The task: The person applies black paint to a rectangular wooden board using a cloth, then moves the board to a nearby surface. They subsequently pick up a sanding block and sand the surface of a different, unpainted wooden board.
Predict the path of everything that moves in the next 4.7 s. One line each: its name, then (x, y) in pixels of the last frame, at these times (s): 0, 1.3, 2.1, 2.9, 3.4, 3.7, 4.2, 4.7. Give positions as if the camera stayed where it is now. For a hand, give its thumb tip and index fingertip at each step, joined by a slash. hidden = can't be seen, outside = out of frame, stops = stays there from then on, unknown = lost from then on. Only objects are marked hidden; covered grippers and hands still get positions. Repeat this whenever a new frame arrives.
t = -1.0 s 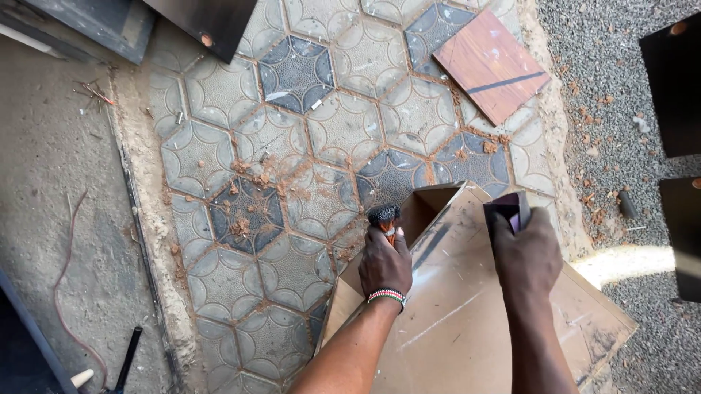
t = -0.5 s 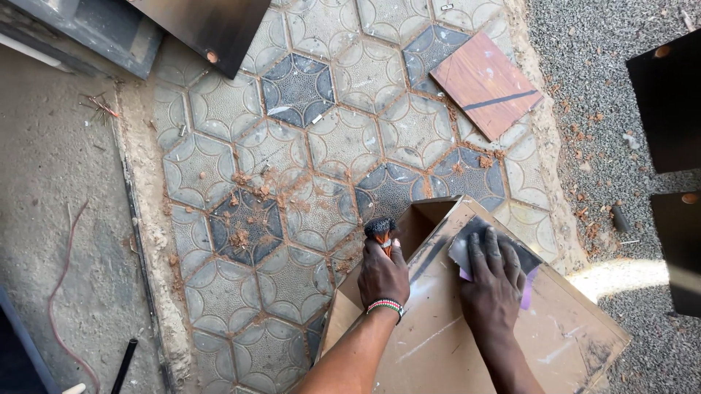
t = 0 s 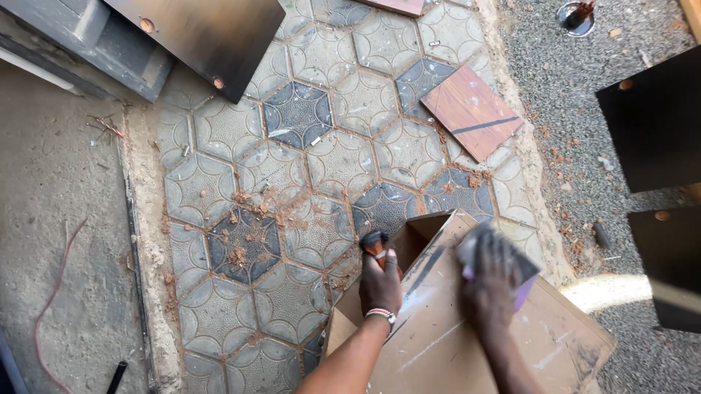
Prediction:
black and purple sanding block: (499, 263) (466, 350) (427, 387) outside outside outside outside outside
orange cloth with black paint: (376, 246) (326, 353) outside outside outside outside outside outside
left hand: (389, 253)/(382, 247) (332, 358)/(335, 355) outside outside outside outside outside outside
right hand: (464, 269)/(485, 239) (428, 353)/(449, 326) outside/(409, 381) outside (417, 380)/(427, 359) outside/(335, 380) outside outside

